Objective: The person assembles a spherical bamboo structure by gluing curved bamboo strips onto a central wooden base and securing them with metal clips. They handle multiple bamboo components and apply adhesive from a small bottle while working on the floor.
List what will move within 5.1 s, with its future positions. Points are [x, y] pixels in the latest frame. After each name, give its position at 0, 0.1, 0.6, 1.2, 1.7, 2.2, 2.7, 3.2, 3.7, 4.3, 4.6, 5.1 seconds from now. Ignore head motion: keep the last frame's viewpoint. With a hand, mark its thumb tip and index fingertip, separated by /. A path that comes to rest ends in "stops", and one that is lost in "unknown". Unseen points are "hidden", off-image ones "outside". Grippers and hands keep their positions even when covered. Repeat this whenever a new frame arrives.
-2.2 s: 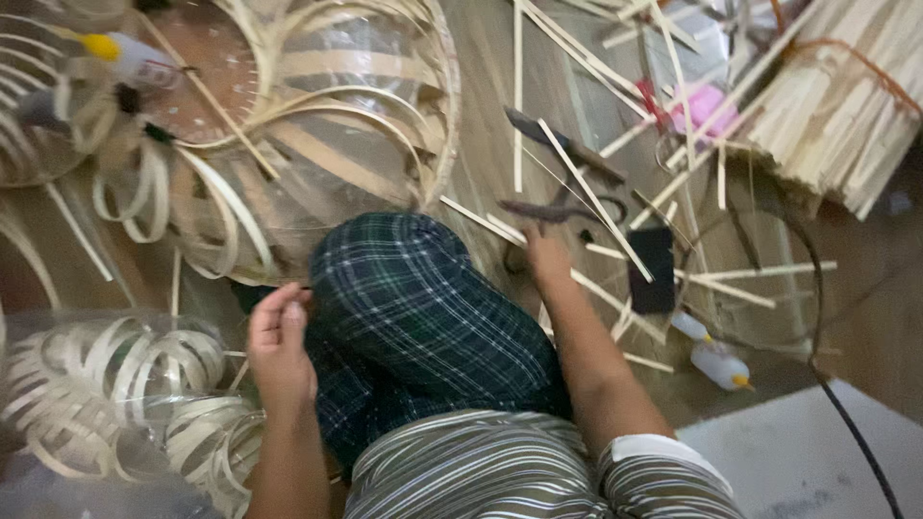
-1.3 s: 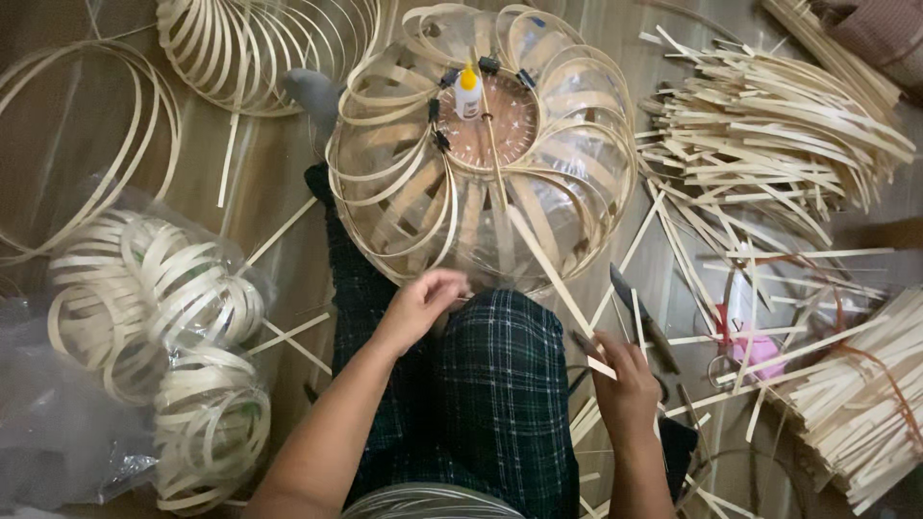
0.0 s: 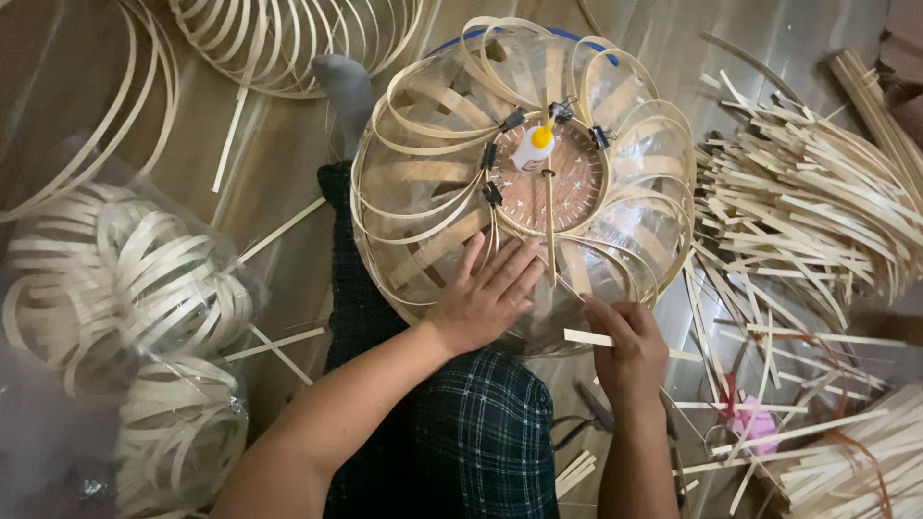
glue bottle with yellow cap: [534, 147] [534, 147] [534, 147] [534, 147] [534, 147] [534, 147] [527, 147] [556, 275] [538, 276] [560, 281] [555, 279] [592, 263]
pair of thin bamboo strips: [584, 329] [583, 328] [579, 317] [592, 273] [596, 255] [604, 244] [659, 316] [683, 308] [689, 310] [689, 317] stops
left hand: [531, 303]/[539, 259] [532, 303]/[540, 256] [530, 296]/[541, 250] [534, 299]/[543, 252] [533, 297]/[545, 249] [535, 294]/[547, 247] [535, 292]/[547, 247] [550, 288]/[565, 251] [552, 284]/[557, 242] [548, 281]/[551, 242] [550, 286]/[551, 247] [548, 285]/[557, 238]
right hand: [592, 316]/[589, 296] [592, 312]/[589, 294] [582, 317]/[578, 287] [601, 303]/[604, 283] [574, 270]/[567, 254] [580, 257]/[585, 240] [529, 158]/[549, 130] [559, 286]/[582, 256] [541, 279]/[563, 260] [558, 284]/[583, 268] [553, 283]/[576, 264] [592, 265]/[613, 246]

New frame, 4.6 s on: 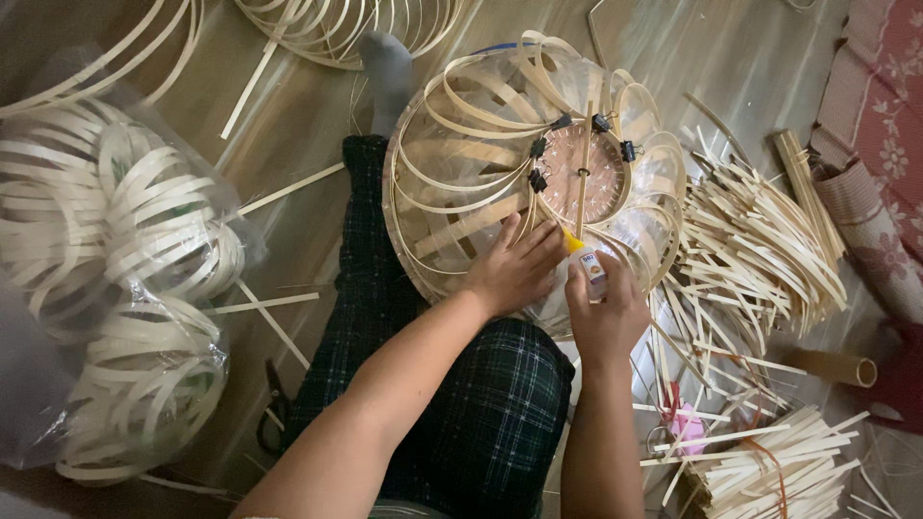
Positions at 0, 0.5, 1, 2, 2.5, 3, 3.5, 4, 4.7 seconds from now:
round bamboo structure on wooden base: [535, 185] [535, 184] [537, 188] [540, 187] [529, 188] [525, 187] [531, 185] [535, 213] [568, 206]
glue bottle with yellow cap: [587, 262] [609, 258] [578, 146] [567, 149] stops
pair of thin bamboo strips: [656, 326] [661, 327] [640, 315] [608, 273] [656, 298] [663, 306] [626, 304] [608, 310] [662, 288]
black binder clip: [627, 150] [627, 150] [627, 150] [624, 166] [584, 190] [550, 211] [564, 213] stops
left hand: [554, 282]/[562, 246] [552, 281]/[569, 239] [542, 281]/[561, 239] [547, 283]/[567, 243] [547, 282]/[559, 242] [545, 280]/[563, 239] [550, 282]/[571, 241] [463, 310]/[466, 277] [428, 318]/[430, 290]
right hand: [577, 269]/[600, 255] [606, 261]/[621, 249] [564, 156]/[588, 137] [629, 170]/[630, 165] [555, 209]/[563, 208] [545, 219]/[560, 197] [570, 357]/[585, 337] [542, 364]/[552, 345] [650, 334]/[692, 316]

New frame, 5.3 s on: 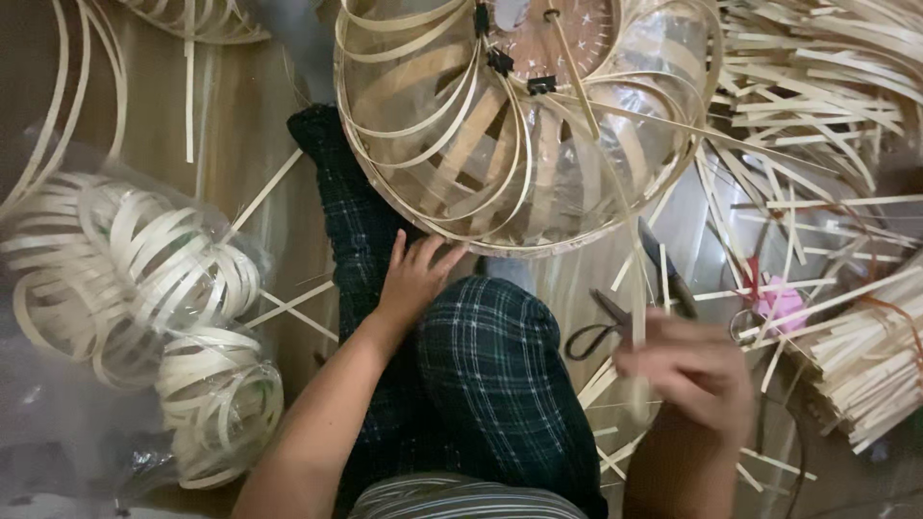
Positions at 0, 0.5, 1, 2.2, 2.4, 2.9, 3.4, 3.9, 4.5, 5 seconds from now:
round bamboo structure on wooden base: [528, 79] [506, 88] [501, 97] [511, 79] [507, 82] [508, 89] [496, 90] [515, 85] [525, 90] [528, 92]
pair of thin bamboo strips: [623, 209] [587, 163] [652, 136] stops
knife with wooden handle: [666, 274] [666, 274] [663, 284] [567, 275] [553, 273] [545, 261] [497, 240] [533, 244] [547, 248] [517, 257]
left hand: [443, 269]/[464, 242] [430, 267]/[446, 246] [439, 266]/[454, 245] [450, 268]/[455, 232] [447, 267]/[460, 231] [442, 269]/[465, 229] [443, 243]/[446, 221] [446, 255]/[463, 230] stops
right hand: [620, 374]/[608, 339] [525, 276]/[531, 274] [658, 294]/[670, 286] [597, 310]/[602, 279] [580, 310]/[582, 280] [564, 283]/[567, 257] [469, 255]/[475, 232] [539, 260]/[530, 239] [562, 269]/[550, 248] [491, 273]/[482, 251]

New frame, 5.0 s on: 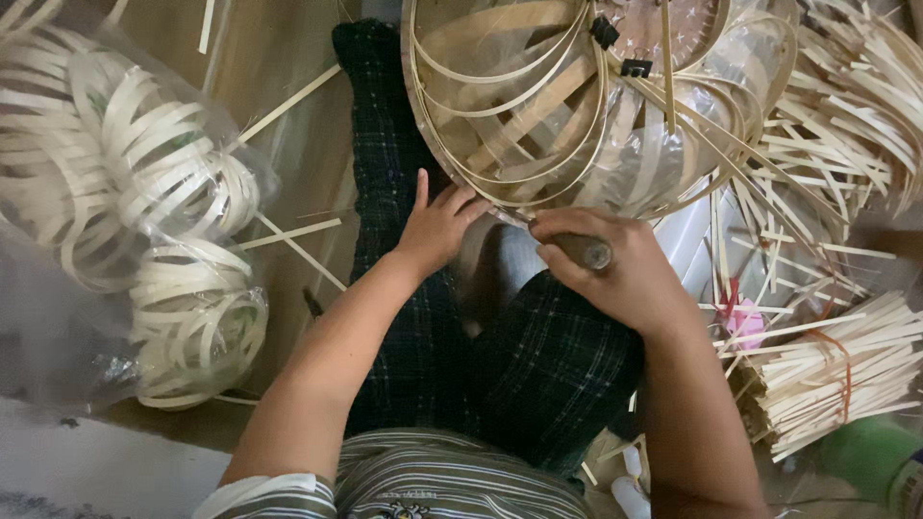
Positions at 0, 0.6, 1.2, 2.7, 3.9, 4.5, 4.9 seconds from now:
round bamboo structure on wooden base: [598, 69] [592, 73] [595, 79] [593, 93] [613, 65] stops
pair of thin bamboo strips: [728, 151] [728, 151] [728, 151] [728, 151] [748, 154] [710, 219] [681, 162]
knife with wooden handle: [562, 241] [584, 241] [578, 238] [575, 236] [547, 227] [539, 207] [538, 206]
left hand: [462, 220]/[492, 195] [463, 220]/[493, 198] [461, 223]/[495, 195] [459, 223]/[498, 192] [586, 238]/[607, 225] [577, 212]/[595, 207] [576, 184]/[597, 178]
right hand: [547, 254]/[542, 229] [605, 266]/[596, 238] [588, 257]/[579, 230] [583, 253]/[578, 230] [694, 216]/[744, 179] [717, 357]/[709, 308] [548, 242]/[560, 238]

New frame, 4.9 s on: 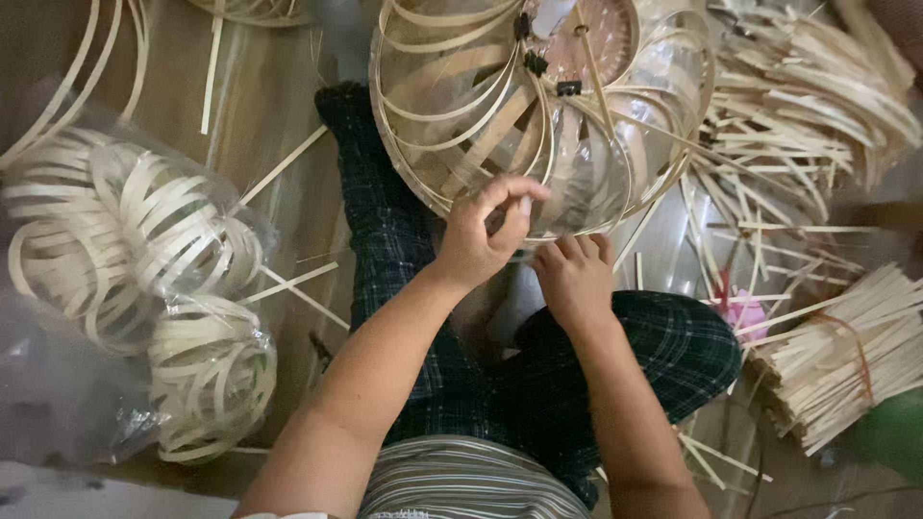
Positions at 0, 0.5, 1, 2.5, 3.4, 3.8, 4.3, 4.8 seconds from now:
pair of thin bamboo strips: [626, 166] [612, 164] [597, 170] [648, 140] [607, 190] [601, 189] [601, 187] [652, 183]
knife with wooden handle: [496, 221] [495, 209] [495, 231] [476, 294] [479, 233] [484, 234] [533, 270] [791, 276]
left hand: [525, 197]/[542, 189] [515, 187]/[527, 174] [519, 211]/[538, 195] [492, 282]/[508, 279] [478, 205]/[490, 190] [482, 204]/[494, 189] [538, 248]/[551, 237] [515, 283]/[521, 241]
right hand: [530, 257]/[540, 252] [509, 249]/[510, 237] [501, 252]/[500, 235] [667, 211]/[719, 171] [549, 248]/[549, 247] [541, 238]/[543, 237] [555, 248]/[568, 236] [728, 268]/[722, 252]

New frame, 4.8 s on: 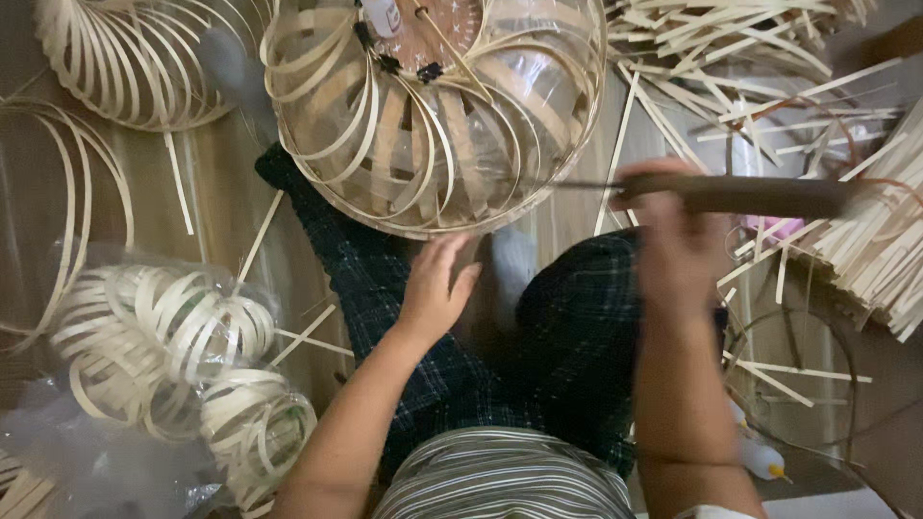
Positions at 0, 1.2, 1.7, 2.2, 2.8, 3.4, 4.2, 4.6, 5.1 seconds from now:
round bamboo structure on wooden base: [433, 79] [443, 60] [457, 67] [456, 73] [458, 84] [446, 79] [408, 88] [406, 98] [422, 87]
knife with wooden handle: [685, 192] [582, 147] [545, 214] [593, 199] [618, 249] [622, 272] hidden hidden hidden
left hand: [478, 271]/[467, 230] [467, 250]/[472, 221] [410, 246]/[389, 210] [446, 244]/[401, 204] [423, 220]/[424, 194] [508, 181]/[499, 134] [488, 182]/[475, 133] stops
right hand: [652, 196]/[644, 180] [576, 171]/[583, 134] [541, 245]/[542, 225] [576, 207]/[574, 183] [604, 260]/[599, 247] [611, 200]/[612, 182] [508, 137]/[491, 123] [492, 126]/[483, 100] [485, 136]/[468, 103]

